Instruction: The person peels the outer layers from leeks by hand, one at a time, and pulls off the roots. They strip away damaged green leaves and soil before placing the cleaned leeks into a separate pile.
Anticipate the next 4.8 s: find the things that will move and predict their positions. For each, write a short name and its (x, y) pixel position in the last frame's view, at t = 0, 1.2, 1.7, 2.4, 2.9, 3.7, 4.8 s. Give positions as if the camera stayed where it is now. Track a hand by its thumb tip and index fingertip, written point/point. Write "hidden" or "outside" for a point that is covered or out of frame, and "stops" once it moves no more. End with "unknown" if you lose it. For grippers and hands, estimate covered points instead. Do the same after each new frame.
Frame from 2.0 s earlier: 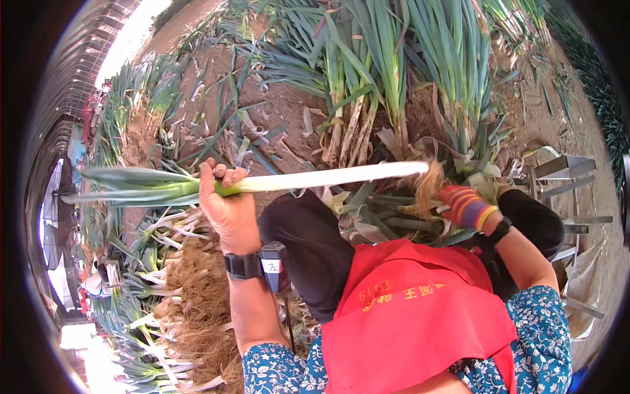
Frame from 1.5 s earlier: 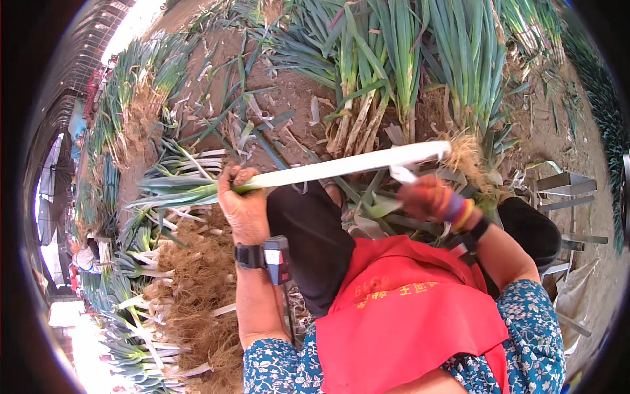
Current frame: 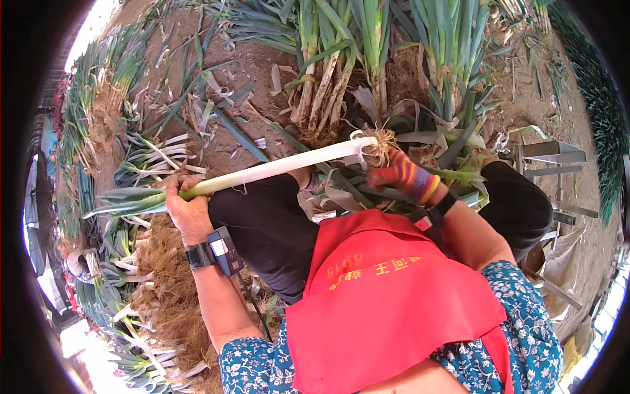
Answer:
leek with white stalk and green leaves: (228, 180) (212, 187) (211, 190) (186, 188) (141, 228) hidden hidden
leek with white stalk and green leaves: (375, 59) (375, 59) (375, 59) (375, 59) (375, 59) (372, 51) (306, 51)
left hand: (176, 174)/(177, 178) (170, 177)/(177, 187) (170, 182)/(175, 190) (192, 177)/(187, 176) (132, 217)/(128, 210) (276, 97)/(280, 95) (316, 57)/(312, 46)
right hand: (367, 184)/(362, 162) (364, 164)/(362, 131) (379, 173)/(379, 170) (344, 185)/(330, 171) (379, 189)/(376, 175) (376, 108)/(383, 103) (354, 142)/(362, 116)

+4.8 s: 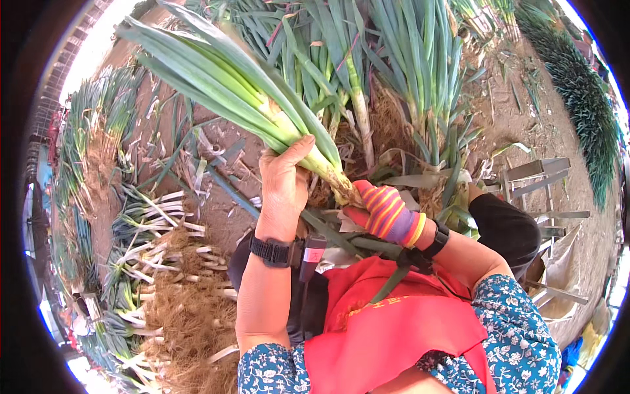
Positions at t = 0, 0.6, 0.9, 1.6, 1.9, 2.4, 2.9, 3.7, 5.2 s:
leek with white stalk and green leaves: (300, 148) (270, 161) (276, 174) (307, 169) (319, 171) (315, 172) (300, 167) (277, 157) (273, 187)
left hand: (306, 136)/(300, 122) (289, 157)/(282, 143) (308, 171)/(298, 154) (326, 163)/(332, 153) (331, 165)/(339, 159) (328, 169)/(329, 158) (297, 146)/(299, 135) (286, 141)/(294, 139) (282, 146)/(292, 150)
right hand: (347, 209)/(352, 183) (348, 212)/(337, 182) (409, 235)/(404, 224) (319, 135)/(324, 120) (334, 131)/(332, 117) (386, 167)/(392, 160) (365, 239)/(359, 221) (378, 206)/(386, 183) (348, 206)/(354, 194)

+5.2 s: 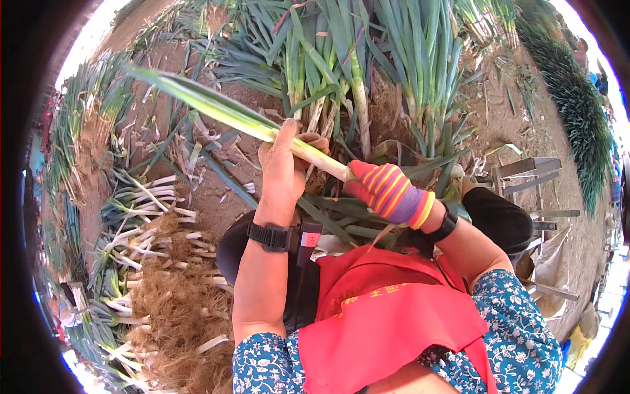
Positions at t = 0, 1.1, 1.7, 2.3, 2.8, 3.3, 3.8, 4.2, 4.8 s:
leek with white stalk and green leaves: (290, 144) (226, 169) (257, 150) (242, 170) (218, 185) (131, 254) hidden hidden hidden
left hand: (290, 119)/(298, 126) (184, 154)/(194, 155) (218, 145)/(233, 143) (216, 148)/(228, 156) (196, 171)/(205, 177) (119, 252)/(126, 247) (114, 252)/(115, 246) (295, 131)/(299, 129) (325, 129)/(328, 129)
right hand: (351, 184)/(357, 173) (448, 201)/(448, 182) (358, 128)/(340, 138) (441, 180)/(439, 175) (392, 188)/(390, 152) (407, 190)/(406, 184) (365, 199)/(364, 181) (367, 135)/(374, 127) (356, 138)/(355, 134)

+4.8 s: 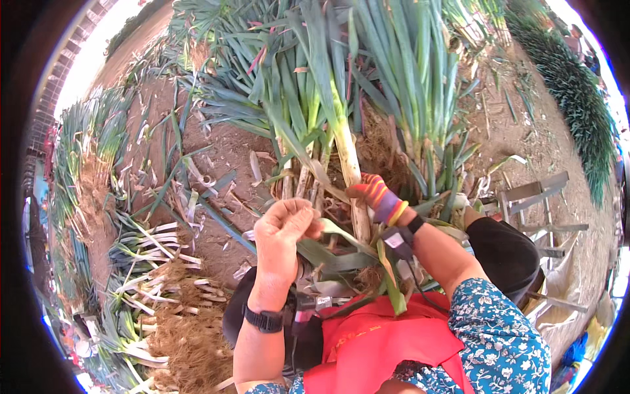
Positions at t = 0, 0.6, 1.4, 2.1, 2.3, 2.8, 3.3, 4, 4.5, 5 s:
leek with white stalk and green leaves: (342, 133) (301, 205) (291, 255) (190, 291) (211, 283) (245, 275) (181, 267) (258, 260) (287, 269) (230, 263)
left hand: (307, 209)/(311, 205) (293, 186)/(289, 173) (294, 197)/(288, 201) (183, 250)/(186, 246) (201, 246)/(199, 237) (252, 226)/(242, 225) (255, 235)/(238, 226) (249, 220)/(245, 222) (276, 224)/(264, 216) (228, 232)/(225, 219)
right hand: (348, 190)/(347, 182) (357, 247)/(357, 224) (358, 244)/(361, 220) (439, 251)/(446, 244) (424, 248)/(421, 225) unknown

